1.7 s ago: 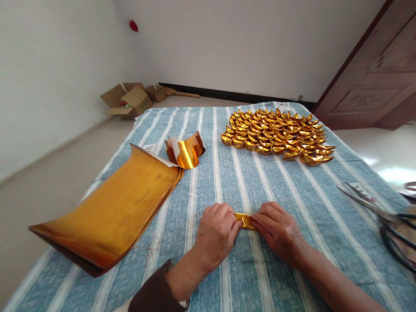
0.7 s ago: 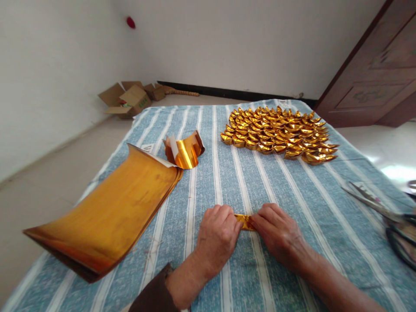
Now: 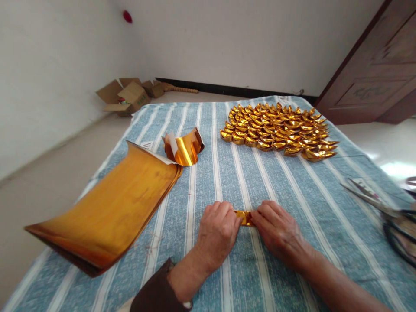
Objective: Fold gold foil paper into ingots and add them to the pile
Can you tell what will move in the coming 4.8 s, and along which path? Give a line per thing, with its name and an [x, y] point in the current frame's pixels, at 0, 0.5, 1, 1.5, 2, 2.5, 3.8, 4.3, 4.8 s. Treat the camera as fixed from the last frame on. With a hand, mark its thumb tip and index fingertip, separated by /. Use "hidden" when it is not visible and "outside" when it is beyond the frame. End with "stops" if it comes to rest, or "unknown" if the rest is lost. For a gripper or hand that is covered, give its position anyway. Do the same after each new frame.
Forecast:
left hand: [238, 215]/[235, 224] [238, 215]/[235, 224] [240, 214]/[235, 223] [240, 214]/[234, 222] [237, 218]/[231, 224] [236, 218]/[231, 222] [234, 218]/[229, 219] [232, 220]/[235, 221] [258, 258]/[257, 220]
right hand: [255, 221]/[251, 223] [254, 220]/[252, 223] [251, 224]/[247, 223] [251, 230]/[244, 226] [253, 235]/[247, 230] [253, 235]/[247, 232] [256, 236]/[248, 233] [261, 238]/[252, 236] [267, 237]/[251, 233]

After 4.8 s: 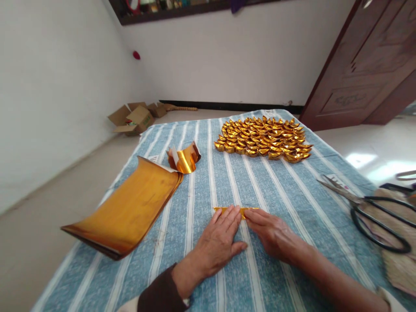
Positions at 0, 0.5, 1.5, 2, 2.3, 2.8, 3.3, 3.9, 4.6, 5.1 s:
small folded gold foil piece: [241, 212] [241, 213] [243, 213] [242, 213] [241, 212] [244, 208] [236, 216] [236, 220] [235, 211] [234, 211]
left hand: [247, 246]/[246, 214] [248, 246]/[245, 214] [238, 219]/[242, 217] [233, 213]/[235, 212] [233, 213]/[234, 213] [238, 204]/[237, 209] [234, 219]/[237, 221] [232, 231]/[238, 226] [235, 238]/[239, 226] [231, 239]/[237, 231]
right hand: [253, 227]/[241, 225] [255, 224]/[241, 219] [249, 212]/[249, 210] [249, 213]/[250, 213] [250, 211]/[248, 202] [254, 213]/[248, 218] [242, 235]/[235, 238] [246, 232]/[238, 229] [244, 222]/[240, 225] [240, 219]/[242, 226]

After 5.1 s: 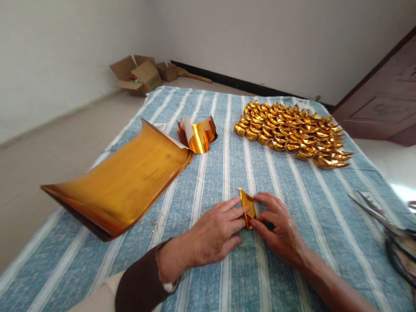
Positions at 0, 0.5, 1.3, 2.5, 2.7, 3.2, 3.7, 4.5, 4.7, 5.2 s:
left hand: [242, 239]/[250, 231] [237, 231]/[250, 224] [249, 231]/[254, 223] [253, 226]/[254, 222] [253, 225]/[255, 222] [252, 225]/[251, 224] [249, 227]/[255, 213] [245, 218]/[254, 206] stops
right hand: [254, 219]/[254, 226] [254, 217]/[254, 225] [257, 230]/[246, 226] [257, 228]/[243, 227] [257, 228]/[249, 226] [256, 223]/[248, 225] [254, 220]/[252, 224] stops

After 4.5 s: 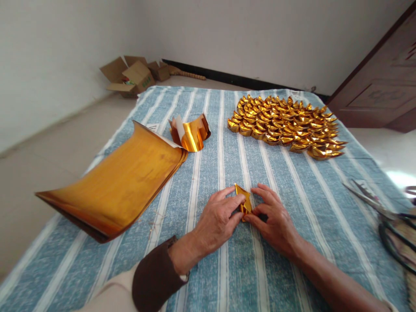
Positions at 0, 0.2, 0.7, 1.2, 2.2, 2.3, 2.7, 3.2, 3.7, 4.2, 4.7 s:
left hand: [241, 213]/[248, 200] [241, 212]/[247, 201] [241, 213]/[247, 200] [242, 212]/[248, 207] [247, 214]/[249, 212] [247, 214]/[248, 212] [244, 211]/[248, 204] [241, 211]/[243, 207] [241, 213]/[246, 207] stops

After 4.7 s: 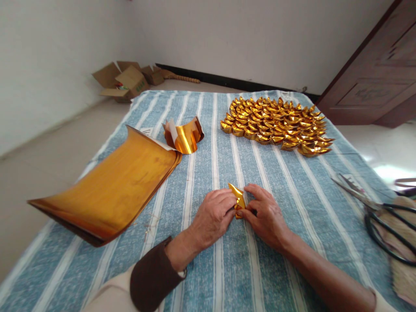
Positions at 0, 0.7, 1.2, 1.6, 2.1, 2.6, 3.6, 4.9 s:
left hand: [238, 210]/[241, 205] [239, 210]/[242, 208] [239, 210]/[243, 211] [240, 209]/[243, 210] [238, 209]/[242, 211] [241, 216]/[241, 211] [239, 216]/[241, 211] [229, 206]/[238, 201]
right hand: [241, 208]/[244, 215] [241, 208]/[244, 214] [241, 212]/[237, 212] [239, 212]/[235, 209] [240, 212]/[238, 213] [244, 210]/[236, 212] [250, 210]/[240, 208] [242, 212]/[239, 210]

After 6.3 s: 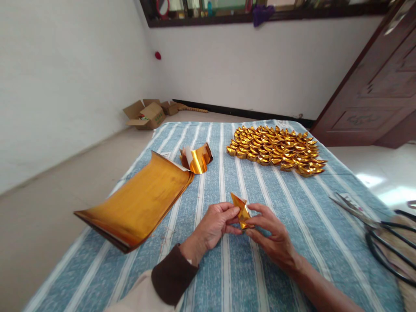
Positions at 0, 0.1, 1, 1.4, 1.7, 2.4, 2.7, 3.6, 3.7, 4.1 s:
small folded gold foil piece: [242, 211] [243, 212] [247, 210] [246, 210] [246, 209] [253, 218] [250, 227] [243, 229] stops
left hand: [243, 209]/[243, 212] [243, 209]/[244, 212] [251, 213]/[251, 215] [251, 215]/[249, 214] [251, 216]/[249, 212] [246, 220]/[255, 215] [246, 226]/[255, 222] [236, 226]/[240, 207] [235, 226]/[240, 208] [243, 229]/[247, 223]
right hand: [249, 230]/[245, 228] [249, 229]/[246, 228] [250, 219]/[251, 226] [249, 222]/[248, 226] [248, 222]/[250, 224] [255, 219]/[250, 212] [254, 224]/[247, 228] [249, 239]/[244, 239] stops

